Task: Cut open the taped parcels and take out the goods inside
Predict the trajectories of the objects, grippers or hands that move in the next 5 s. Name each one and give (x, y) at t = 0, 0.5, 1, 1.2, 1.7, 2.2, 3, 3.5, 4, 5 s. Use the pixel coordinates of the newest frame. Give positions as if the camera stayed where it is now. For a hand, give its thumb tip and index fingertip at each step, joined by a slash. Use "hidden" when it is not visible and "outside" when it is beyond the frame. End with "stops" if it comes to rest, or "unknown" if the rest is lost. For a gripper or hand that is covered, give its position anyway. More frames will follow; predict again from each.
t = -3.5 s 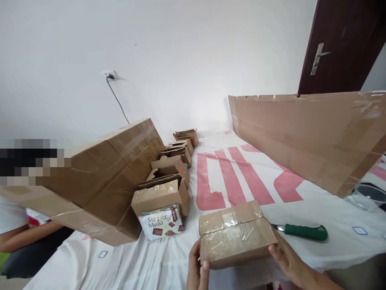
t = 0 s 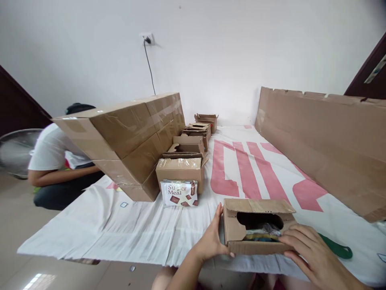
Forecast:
small taped cardboard parcel: (259, 227) (264, 237) (271, 246) (252, 228) (233, 227) (228, 219) (234, 225) stops
blue and yellow snack pouch: (262, 235) (263, 248) (261, 252) (276, 261) (302, 221) (282, 234) (299, 222) stops
right hand: (286, 254)/(278, 240) (278, 251)/(274, 248) (280, 245)/(268, 244) (311, 252)/(292, 243) (332, 217)/(323, 213) (305, 225)/(293, 219) (273, 228)/(267, 222) (265, 217)/(262, 207) (255, 234)/(251, 226) (231, 212)/(224, 212)

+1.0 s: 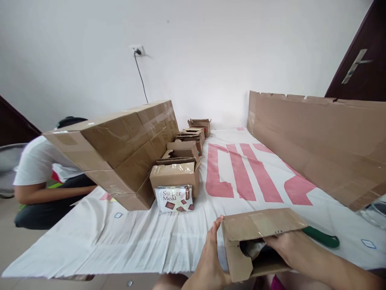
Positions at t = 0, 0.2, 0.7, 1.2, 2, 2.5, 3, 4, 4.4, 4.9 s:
small taped cardboard parcel: (263, 242) (244, 226) (226, 226) (222, 219) (228, 225) stops
blue and yellow snack pouch: (254, 248) (266, 255) (290, 215) (275, 230) (290, 217) stops
left hand: (243, 281)/(211, 224) (218, 252)/(204, 232) (198, 244)/(186, 210) (196, 236)/(184, 206) unknown
right hand: (270, 239)/(259, 239) (295, 242)/(278, 235) (314, 208)/(306, 205) (294, 219)/(283, 214) (263, 224)/(258, 219) (256, 214)/(253, 205) (246, 231)/(242, 224) (224, 212)/(218, 213) (222, 213)/(221, 217) (225, 222)/(223, 227)

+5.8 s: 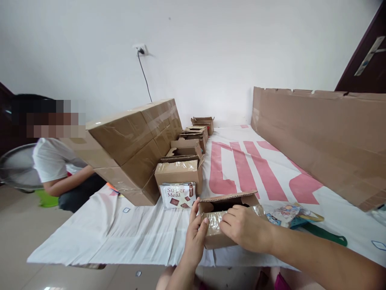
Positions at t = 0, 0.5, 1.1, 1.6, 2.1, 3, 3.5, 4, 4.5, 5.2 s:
left hand: (206, 217)/(212, 212) (206, 218)/(212, 212) (206, 218)/(211, 210) (206, 220)/(212, 213) (206, 218)/(213, 221) (206, 219)/(213, 216) (205, 219)/(212, 213) (207, 218)/(210, 210) (208, 211)/(209, 220) (211, 222)/(211, 223)
right hand: (226, 225)/(227, 230) (225, 225)/(227, 229) (226, 228)/(226, 232) (222, 207)/(221, 211) (227, 230)/(221, 235) (220, 217)/(219, 224) (220, 220)/(218, 224) (247, 215)/(240, 216) (254, 210)/(244, 208) (259, 220)/(249, 217)

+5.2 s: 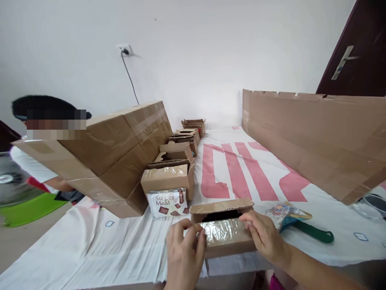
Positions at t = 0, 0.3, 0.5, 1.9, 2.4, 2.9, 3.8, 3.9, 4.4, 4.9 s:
left hand: (201, 231)/(202, 231) (228, 246)/(226, 239) (226, 239)/(222, 232) (211, 222)/(216, 228) (214, 226)/(219, 230) (216, 227)/(220, 233) (216, 229)/(227, 228) (217, 229)/(227, 229) (219, 227)/(225, 230) (220, 227)/(225, 228)
right hand: (250, 225)/(240, 223) (246, 222)/(238, 222) (246, 223)/(237, 223) (245, 224)/(237, 225) (246, 225)/(236, 225) (236, 230)/(229, 228) (230, 239)/(225, 242) (233, 240)/(229, 244) (243, 243)/(240, 250) (252, 250)/(251, 259)

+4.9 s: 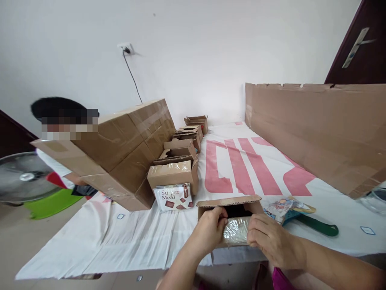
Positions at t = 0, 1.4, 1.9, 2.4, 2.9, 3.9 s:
small taped cardboard parcel: (231, 222) (232, 218) (231, 219) (231, 219) (230, 219) (228, 174)
right hand: (254, 240)/(252, 249) (361, 257)/(362, 262) (345, 251)/(351, 260) (337, 237)/(336, 226) (268, 239)/(262, 221) (296, 211)/(301, 193)

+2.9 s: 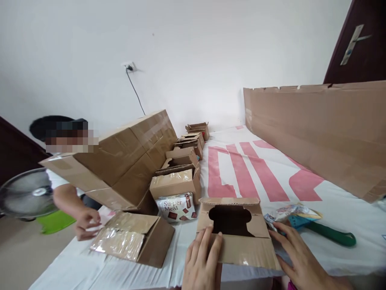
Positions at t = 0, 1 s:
small taped cardboard parcel: (234, 231) (230, 181)
left hand: (213, 254)/(220, 236) (232, 210)/(233, 195)
right hand: (277, 252)/(269, 232) (306, 219)/(309, 199)

